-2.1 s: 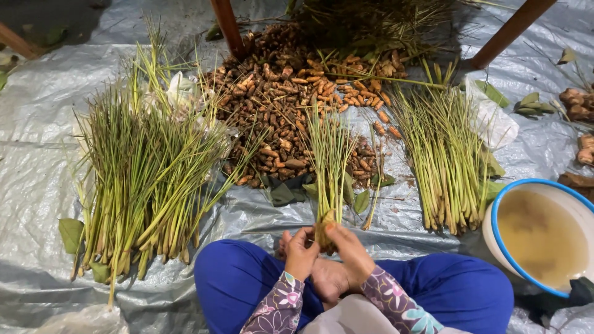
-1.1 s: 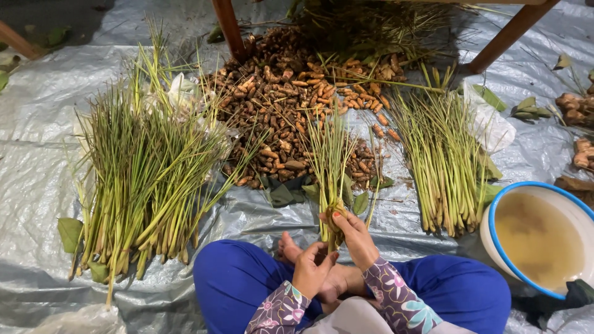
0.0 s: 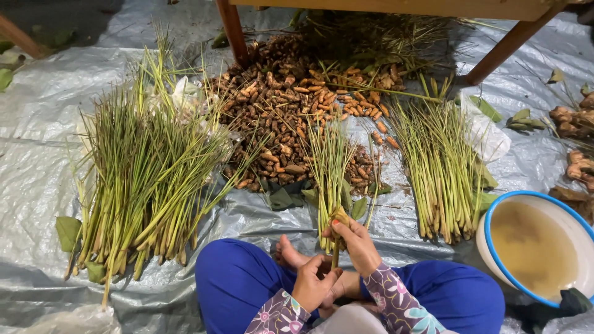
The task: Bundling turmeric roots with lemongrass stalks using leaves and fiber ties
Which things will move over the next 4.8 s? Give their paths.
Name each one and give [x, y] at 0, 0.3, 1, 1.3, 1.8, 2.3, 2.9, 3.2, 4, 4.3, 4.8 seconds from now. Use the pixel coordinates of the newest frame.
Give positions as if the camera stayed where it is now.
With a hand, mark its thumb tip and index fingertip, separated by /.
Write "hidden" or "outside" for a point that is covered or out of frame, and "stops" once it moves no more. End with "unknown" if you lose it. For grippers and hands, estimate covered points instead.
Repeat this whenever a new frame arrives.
crumpled yellow-brown rag: [339, 221] [334, 231] [330, 227] [334, 223] [338, 211] [331, 220] [336, 219] [339, 211] [336, 217] [337, 213] [344, 208]
lemongrass stalk: [337, 195] [334, 201] [331, 203] [334, 209] [338, 214] [332, 229] [334, 232] [335, 236] [328, 247] stops
left hand: [339, 270]/[335, 265] [331, 255]/[335, 252] [330, 249]/[333, 248] [335, 256]/[334, 259] [337, 269]/[335, 269] [332, 249]/[335, 251] [332, 260]/[335, 262] [331, 263]/[335, 266] [331, 241]/[337, 245] [330, 247]/[336, 251] [328, 254]/[332, 258]
right hand: [335, 223]/[329, 225] [329, 229]/[324, 233] [329, 225]/[320, 234] [333, 219]/[324, 227] [338, 209]/[328, 217] [332, 215]/[324, 222] [335, 211]/[325, 216] [339, 207]/[330, 212] [336, 210]/[327, 219] [337, 208]/[329, 215] [342, 202]/[333, 208]

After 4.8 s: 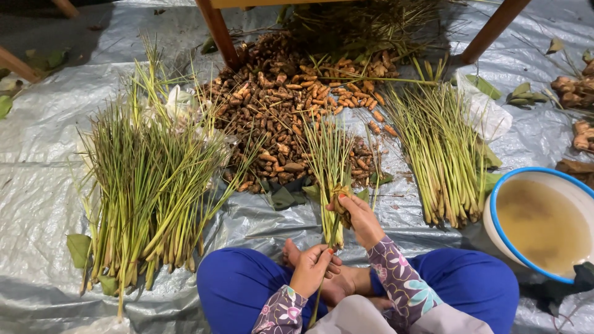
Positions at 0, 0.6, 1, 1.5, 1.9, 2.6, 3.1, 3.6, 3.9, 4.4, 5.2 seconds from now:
crumpled yellow-brown rag: [343, 202] [346, 190] [349, 184] [353, 169] [361, 160] [358, 204] [331, 236] [347, 205] [325, 239] [330, 230] [332, 236]
lemongrass stalk: [331, 243] [332, 244] [332, 244] [330, 243] [327, 244] [310, 258] [324, 244] [345, 209] [325, 199] [334, 193] [346, 170]
left hand: [331, 249]/[336, 253] [330, 253]/[336, 257] [330, 254]/[336, 257] [327, 253]/[333, 255] [323, 252]/[328, 253] [311, 246]/[312, 242] [325, 247]/[327, 241] [326, 268]/[329, 262] [322, 247]/[325, 239] [331, 253]/[329, 242] [325, 245]/[326, 237]
right hand: [340, 197]/[332, 204] [344, 187]/[336, 193] [347, 180]/[339, 188] [353, 167]/[342, 168] [361, 156]/[351, 157] [373, 193]/[354, 187] [328, 228]/[322, 234] [351, 198]/[337, 196] [325, 235]/[314, 235] [327, 222]/[320, 228] [328, 232]/[320, 227]

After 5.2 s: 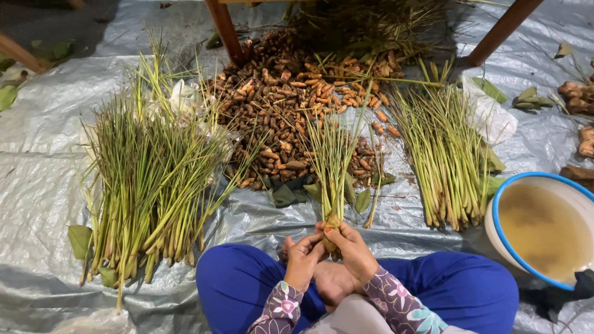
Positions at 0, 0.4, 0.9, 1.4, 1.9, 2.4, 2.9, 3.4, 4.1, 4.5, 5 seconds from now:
crumpled yellow-brown rag: [331, 234] [340, 225] [330, 236] [334, 236] [338, 237] [335, 228] [352, 226] [322, 226] [334, 229] stops
lemongrass stalk: [347, 169] [349, 190] [333, 160] [339, 173] [349, 155] [336, 159] [327, 160] [312, 168] [339, 178] [343, 183] [337, 184]
left hand: [324, 243]/[325, 235] [332, 253]/[328, 247] [327, 239]/[323, 237] [333, 250]/[328, 247] [332, 247]/[330, 246] [324, 236]/[321, 234] [321, 236]/[318, 236] [322, 245]/[317, 238] [337, 243]/[332, 244] [341, 250]/[335, 248] [342, 253]/[344, 256]
right hand: [328, 230]/[319, 225] [340, 212]/[332, 214] [329, 229]/[318, 221] [329, 227]/[320, 225] [342, 224]/[320, 223] [332, 236]/[336, 226] [358, 220]/[359, 224] [334, 240]/[324, 232] [333, 231]/[322, 222] [339, 224]/[330, 221] [337, 226]/[326, 223]

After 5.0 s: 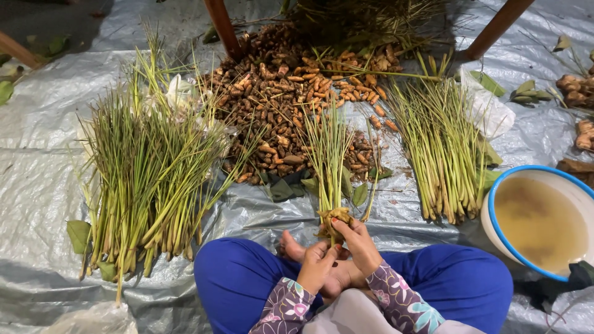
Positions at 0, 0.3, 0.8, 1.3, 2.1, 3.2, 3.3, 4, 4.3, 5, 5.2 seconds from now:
crumpled yellow-brown rag: [333, 222] [339, 216] [335, 220] [339, 214] [339, 215] [342, 210] [343, 208] [352, 191] [356, 183] [363, 165] [367, 159]
lemongrass stalk: [334, 178] [340, 186] [338, 186] [341, 190] [342, 201] [344, 209] [343, 211] [347, 210] stops
left hand: [339, 246]/[341, 249] [342, 253]/[346, 259] [337, 245]/[340, 243] [338, 253]/[344, 253] [340, 251]/[343, 251] [337, 256]/[341, 256] [336, 258]/[342, 257] [332, 264]/[337, 261] [327, 263]/[332, 263] [322, 269]/[326, 269] [320, 269]/[325, 269]
right hand: [334, 219]/[323, 217] [338, 215]/[329, 212] [334, 217]/[327, 224] [338, 212]/[329, 210] [339, 212]/[331, 213] [342, 207]/[334, 208] [344, 205]/[337, 206] [352, 188]/[346, 189] [354, 181]/[348, 182] [363, 165]/[357, 166] [367, 158]/[359, 157]

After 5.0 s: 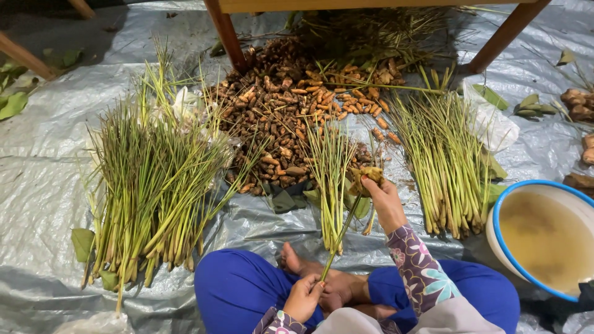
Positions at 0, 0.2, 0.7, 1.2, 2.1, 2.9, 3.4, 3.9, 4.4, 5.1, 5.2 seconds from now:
crumpled yellow-brown rag: [366, 180] [369, 174] [417, 155] [444, 216] [401, 231] [430, 243] [442, 227] [442, 218] [386, 228] [367, 232] [367, 233]
lemongrass stalk: [349, 221] [348, 220] [319, 251] [320, 197] hidden hidden hidden hidden hidden hidden hidden
lemongrass stalk: hidden hidden hidden hidden hidden hidden hidden [402, 176] [377, 180] [383, 177] [383, 178]
left hand: [324, 284]/[328, 285] [322, 284]/[327, 284] [317, 275]/[322, 276] [325, 220]/[328, 224] [340, 212]/[329, 212] [428, 228]/[418, 222] [425, 216]/[418, 219] [403, 216]/[401, 215] [371, 235]/[365, 230] [364, 244]/[364, 242] [365, 245]/[363, 242]
right hand: [366, 179]/[359, 180] [369, 173]/[362, 172] [413, 159]/[412, 148] [441, 214]/[441, 204] [402, 226]/[401, 223] [443, 240]/[432, 230] [457, 224]/[451, 218] [456, 215]/[444, 206] [396, 226]/[379, 222] [371, 234]/[364, 231] [371, 234]/[364, 231]

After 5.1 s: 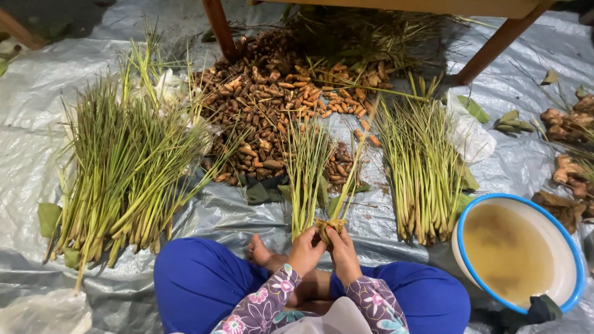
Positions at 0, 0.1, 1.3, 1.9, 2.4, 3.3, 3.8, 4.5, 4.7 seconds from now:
lemongrass stalk: [351, 174] [351, 175] [345, 186] [341, 193] [341, 201] [338, 217] [340, 217] [330, 216] [332, 217]
left hand: [324, 240]/[325, 237] [325, 240]/[325, 237] [330, 248]/[330, 242] [327, 260]/[329, 254] [324, 269]/[325, 268] [321, 267]/[325, 265] [324, 267]/[326, 258] [320, 244]/[321, 250] [323, 247]/[322, 252]

